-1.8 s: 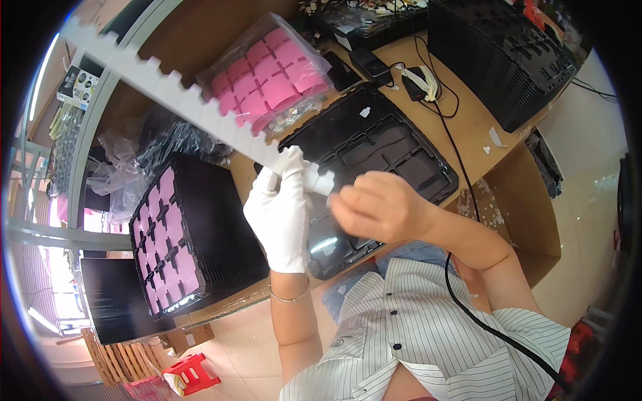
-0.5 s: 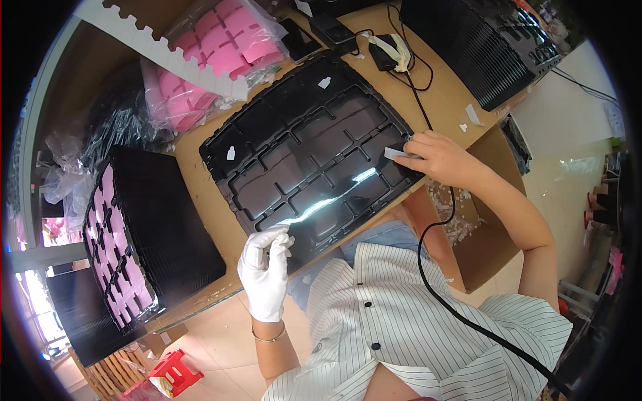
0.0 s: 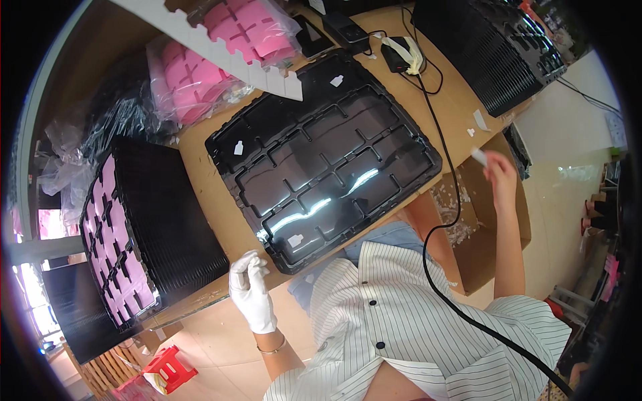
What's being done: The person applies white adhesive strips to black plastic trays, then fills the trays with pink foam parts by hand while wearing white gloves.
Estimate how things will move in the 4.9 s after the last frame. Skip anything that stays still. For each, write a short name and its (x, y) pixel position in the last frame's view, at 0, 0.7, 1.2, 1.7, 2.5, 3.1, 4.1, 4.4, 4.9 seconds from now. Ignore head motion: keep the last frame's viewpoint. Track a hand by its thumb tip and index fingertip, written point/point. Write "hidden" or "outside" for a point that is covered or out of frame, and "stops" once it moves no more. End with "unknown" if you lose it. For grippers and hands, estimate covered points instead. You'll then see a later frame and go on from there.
small white adhesive tab: (295, 241) (295, 241) (297, 238) (295, 239) (295, 239) (282, 251) hidden hidden hidden
small white adhesive tab: (239, 148) (239, 148) (239, 148) (239, 148) (239, 148) (239, 148) (251, 141) stops
left hand: (257, 262)/(256, 253) (269, 243)/(267, 234) (274, 247)/(271, 236) (276, 248)/(274, 237) (277, 248)/(276, 238) (276, 250)/(273, 240) (278, 252)/(279, 242) stops
right hand: (488, 160)/(483, 156) (313, 238)/(301, 224) (317, 236)/(315, 226) (312, 239)/(313, 227) (312, 231)/(316, 225) (300, 246)/(299, 240) (251, 144)/(254, 136) (252, 139)/(259, 133) (252, 137)/(260, 132)

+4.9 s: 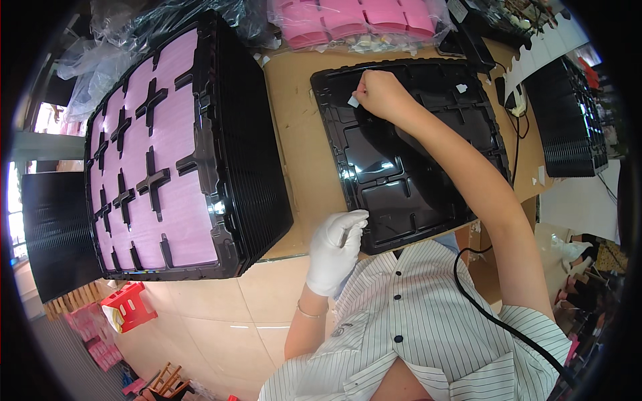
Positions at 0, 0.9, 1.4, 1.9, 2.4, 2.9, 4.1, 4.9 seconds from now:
long notched white adhesive strip: (542, 50) (542, 50) (542, 50) (542, 50) (542, 50) (542, 50) hidden (553, 31)
pink foam sheet: hidden hidden hidden hidden hidden hidden (400, 5) (426, 152)
small white adhesive tab: (353, 101) (482, 80) hidden hidden hidden hidden hidden hidden
left hand: (355, 227)/(362, 217) (354, 227)/(358, 218) (347, 224)/(351, 214) (347, 225)/(351, 215) (347, 223)/(351, 215) (377, 162)/(384, 149) (408, 73)/(376, 50) (378, 189)/(338, 165)
right hand: (356, 94)/(364, 94) (477, 64)/(468, 65) (453, 89)/(457, 88) (454, 87)/(460, 85) (528, 129)/(528, 128) (521, 129)/(522, 125) (465, 26)/(475, 25) (485, 182)/(487, 168)

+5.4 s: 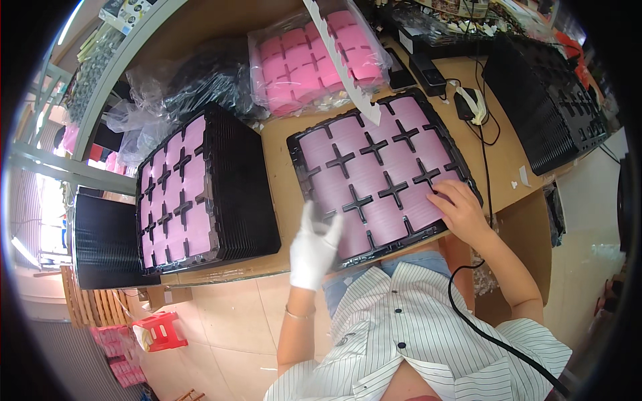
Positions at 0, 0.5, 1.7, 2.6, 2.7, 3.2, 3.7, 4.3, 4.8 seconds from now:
long notched white adhesive strip: (336, 58) (336, 58) (336, 58) (336, 58) (336, 58) (336, 58) (368, 24) (278, 83) (258, 95)
black plastic tray: (381, 174) (381, 174) (381, 174) (239, 174) (188, 193) (182, 192) (172, 195) stops
pink foam sheet: (379, 174) (380, 175) (380, 173) (241, 173) (187, 192) (180, 192) (170, 194) stops
left hand: (339, 218)/(309, 204) (329, 166)/(323, 156) (348, 241)/(328, 191) (153, 252)/(145, 234) (129, 259)/(126, 246) (139, 243)/(135, 234) (188, 211)/(173, 191) (341, 174)/(344, 163) (325, 181)/(331, 173)
right hand: (442, 210)/(434, 193) (420, 139)/(413, 127) (453, 201)/(439, 160) (497, 164)/(477, 147) (494, 163)/(475, 145) (476, 162)/(457, 134) (399, 104)/(390, 96) (351, 198)/(350, 190) (334, 209)/(347, 204)

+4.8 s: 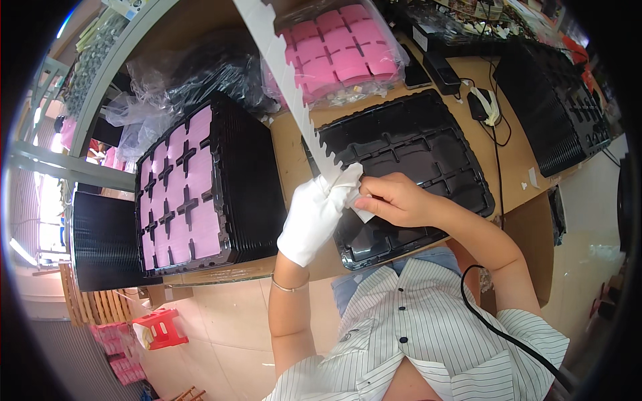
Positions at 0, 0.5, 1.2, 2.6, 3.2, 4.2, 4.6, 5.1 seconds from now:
long notched white adhesive strip: (289, 85) (245, 92) (229, 87) (275, 78) (292, 109) (394, 114) stops
small white adhesive tab: hidden hidden hidden (364, 209) (363, 236) stops
left hand: (349, 179)/(353, 171) (297, 161)/(309, 168) (297, 159)/(303, 168) (311, 153)/(316, 141) (315, 144)/(315, 143) (342, 218)/(340, 215) (346, 219)/(344, 215) unknown
right hand: (357, 208)/(369, 203) (347, 152)/(355, 154) (412, 116)/(421, 113) (363, 201)/(384, 198) (374, 233)/(383, 222) (466, 188)/(474, 188) (467, 189)/(474, 188) (471, 199)/(475, 196)

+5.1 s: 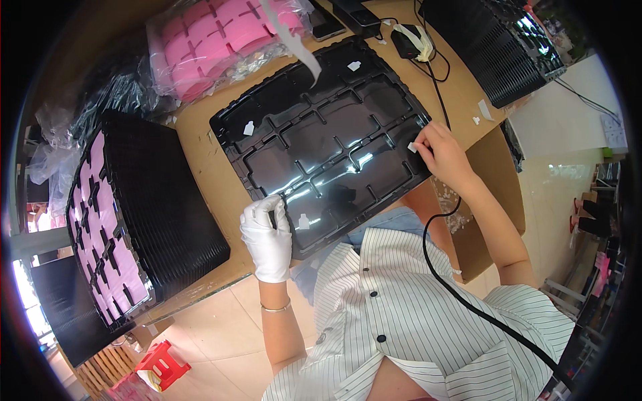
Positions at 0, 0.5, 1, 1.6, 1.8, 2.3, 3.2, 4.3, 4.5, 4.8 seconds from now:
right hand: (418, 146)/(422, 143) (414, 135)/(422, 134) (414, 150)/(419, 147) (312, 221)/(304, 207) (314, 220)/(306, 208) (310, 213)/(316, 208) (311, 211)/(315, 204) (315, 227)/(317, 219) (320, 239)/(322, 231) (319, 223)/(324, 216)

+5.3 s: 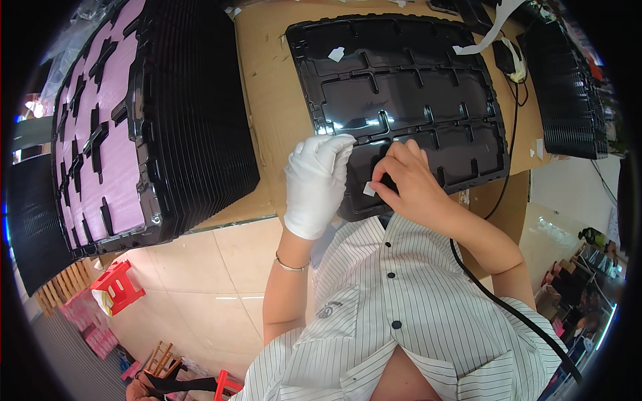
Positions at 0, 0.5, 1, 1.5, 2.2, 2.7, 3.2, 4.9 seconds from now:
small white adhesive tab: (369, 188) (369, 190) (374, 209) (371, 46) hidden hidden hidden hidden
right hand: (374, 187)/(383, 180) (373, 182)/(381, 177) (381, 201)/(387, 195) (367, 40)/(355, 48) (341, 54)/(351, 54) (338, 69)/(344, 57) (337, 58)/(348, 56) (467, 38)/(461, 46)

